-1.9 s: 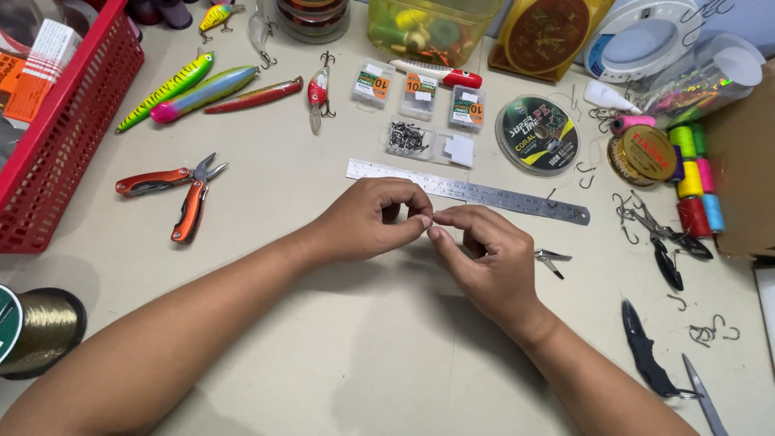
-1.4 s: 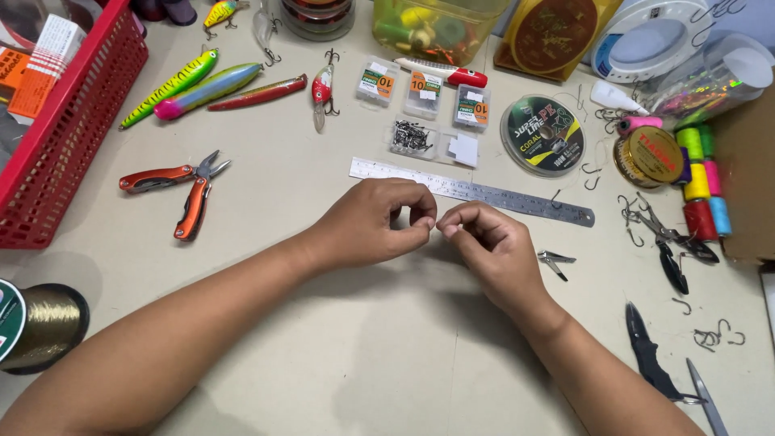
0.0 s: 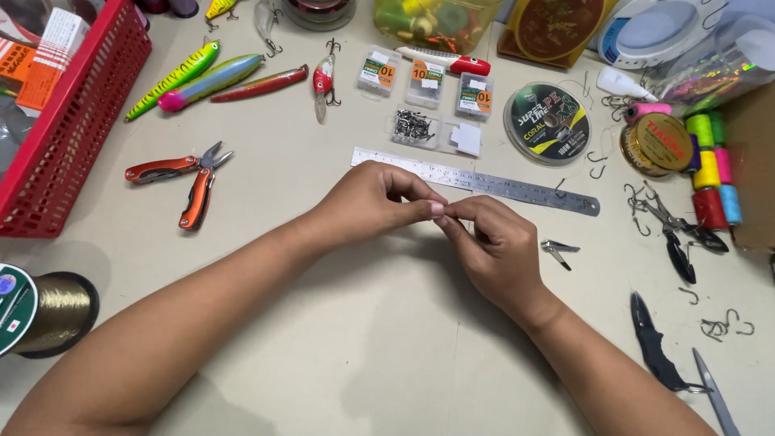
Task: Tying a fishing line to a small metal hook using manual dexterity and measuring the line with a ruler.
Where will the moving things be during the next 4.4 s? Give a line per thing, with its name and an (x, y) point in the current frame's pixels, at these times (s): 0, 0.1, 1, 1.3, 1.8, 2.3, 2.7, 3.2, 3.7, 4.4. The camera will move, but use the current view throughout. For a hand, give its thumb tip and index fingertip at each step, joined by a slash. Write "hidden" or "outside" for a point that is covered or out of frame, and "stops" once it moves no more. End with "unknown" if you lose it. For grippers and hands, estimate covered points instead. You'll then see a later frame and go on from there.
small metal fishing hook: (442, 211) (441, 210) (446, 213) (449, 207) (443, 202) (439, 203) (437, 196) (439, 199) (437, 204) (413, 147)
thin clear fishing line: (441, 214) (440, 214) (445, 209) (449, 202) (443, 202) (439, 207) (440, 196) (441, 202) (438, 207) (436, 180)
left hand: (438, 210)/(442, 206) (435, 209)/(442, 208) (437, 208)/(448, 203) (436, 200)/(446, 198) (433, 200)/(441, 197) (431, 198)/(440, 195) (421, 200)/(433, 192) (427, 203)/(444, 181) (427, 200)/(442, 180) (405, 152)/(405, 133)
right hand: (440, 213)/(438, 213) (441, 216)/(439, 215) (457, 213)/(450, 215) (457, 213)/(454, 212) (448, 207)/(451, 201) (442, 212)/(442, 206) (478, 195)/(489, 150) (444, 223)/(469, 157) (450, 217)/(449, 173) (476, 205)/(458, 206)

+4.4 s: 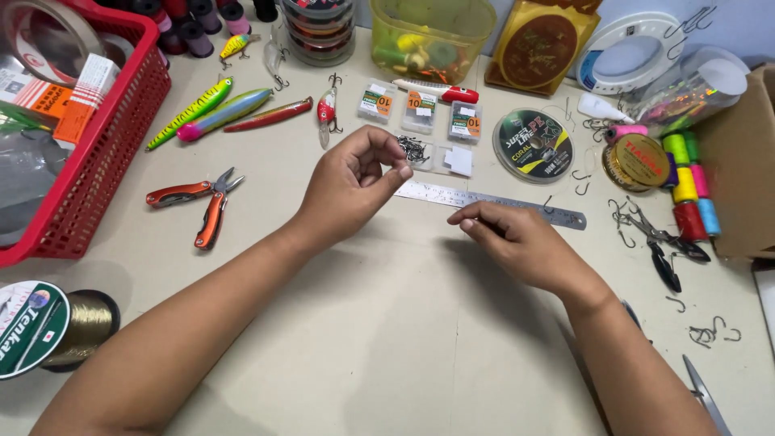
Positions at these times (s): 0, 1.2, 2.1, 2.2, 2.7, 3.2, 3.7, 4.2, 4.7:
small metal fishing hook: (409, 168) (435, 201) (434, 216) (434, 216) (434, 223) (433, 220) (431, 217) (430, 221) (425, 226)
thin clear fishing line: (431, 197) (439, 204) (434, 216) (434, 216) (434, 223) (433, 220) (431, 217) (430, 221) (425, 226)
left hand: (402, 173)/(402, 157) (420, 202)/(423, 194) (421, 217)/(424, 200) (422, 215)/(424, 194) (423, 225)/(428, 197) (424, 224)/(435, 205) (427, 213)/(430, 206) (418, 219)/(423, 221) (414, 220)/(420, 226)
right hand: (468, 220)/(453, 222) (452, 217)/(441, 171) (441, 218)/(461, 207) (441, 221)/(446, 221) (442, 224)/(438, 221) (441, 220)/(438, 213) (438, 218)/(437, 213) (437, 218)/(434, 215) (432, 224)/(430, 218)

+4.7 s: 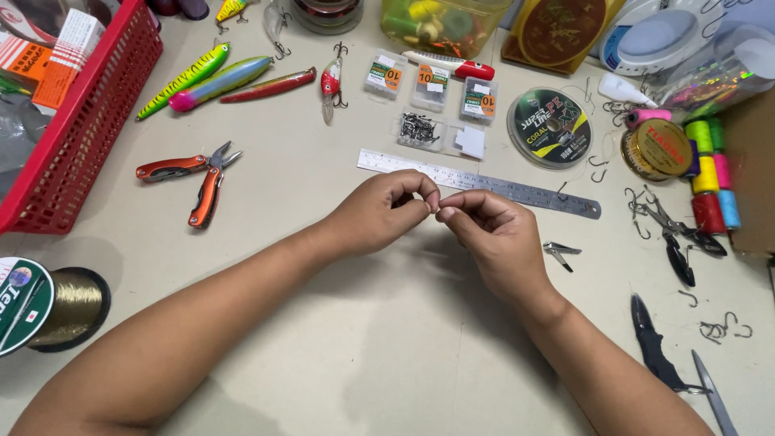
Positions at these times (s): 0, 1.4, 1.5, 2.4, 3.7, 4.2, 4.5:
left hand: (424, 205)/(430, 212) (432, 201)/(437, 218) (431, 202)/(439, 219) (435, 198)/(442, 199) (429, 210)/(435, 211) stops

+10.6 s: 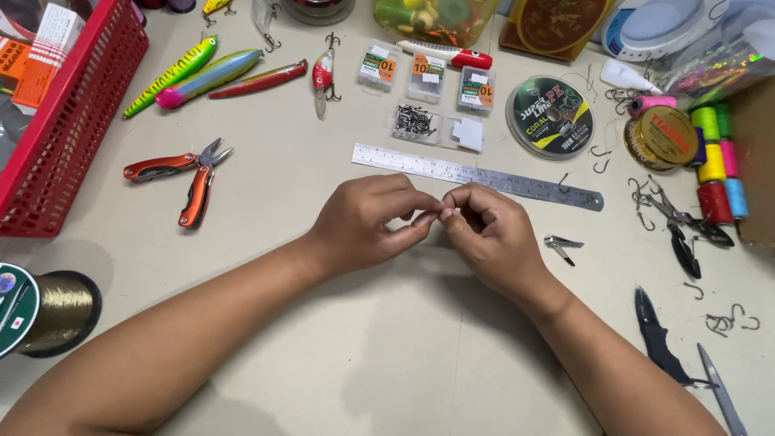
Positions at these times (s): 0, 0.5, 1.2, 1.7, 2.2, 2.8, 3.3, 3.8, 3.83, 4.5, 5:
left hand: (429, 214)/(439, 207) (430, 214)/(436, 211) (424, 207)/(433, 211) (423, 208)/(429, 210) (425, 216)/(427, 214) (424, 219)/(430, 221) (422, 212)/(425, 209) (425, 219)/(427, 217) (424, 218)/(427, 217) (426, 210)/(434, 214) (428, 205)/(434, 209)
right hand: (448, 211)/(445, 219) (451, 207)/(445, 215) (441, 211)/(440, 210) (436, 212)/(438, 205) (444, 211)/(445, 215) (452, 209)/(448, 209) (438, 210)/(442, 212) (443, 210)/(437, 213) (443, 209)/(437, 213) (443, 212)/(440, 213) (445, 208)/(443, 203)

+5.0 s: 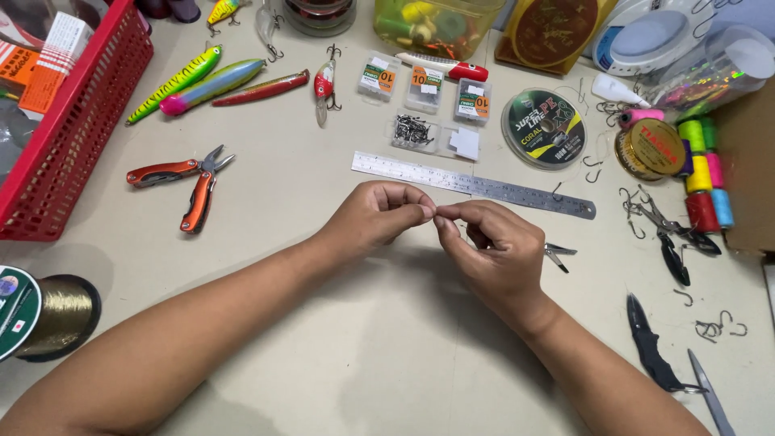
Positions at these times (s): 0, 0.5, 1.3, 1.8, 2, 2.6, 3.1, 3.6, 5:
left hand: (428, 212)/(434, 216) (426, 219)/(432, 217) (429, 218)/(438, 213) (428, 223)/(433, 219) (426, 222)/(431, 217) (425, 215)/(429, 211) (426, 218)/(433, 212) (427, 206)/(417, 197) (424, 211)/(430, 208)
right hand: (446, 216)/(443, 210) (444, 216)/(441, 214) (449, 217)/(445, 221) (443, 220)/(435, 223) (442, 221)/(433, 227) (451, 219)/(436, 224) (452, 218)/(440, 223) (451, 220)/(438, 223) (453, 215)/(442, 216)

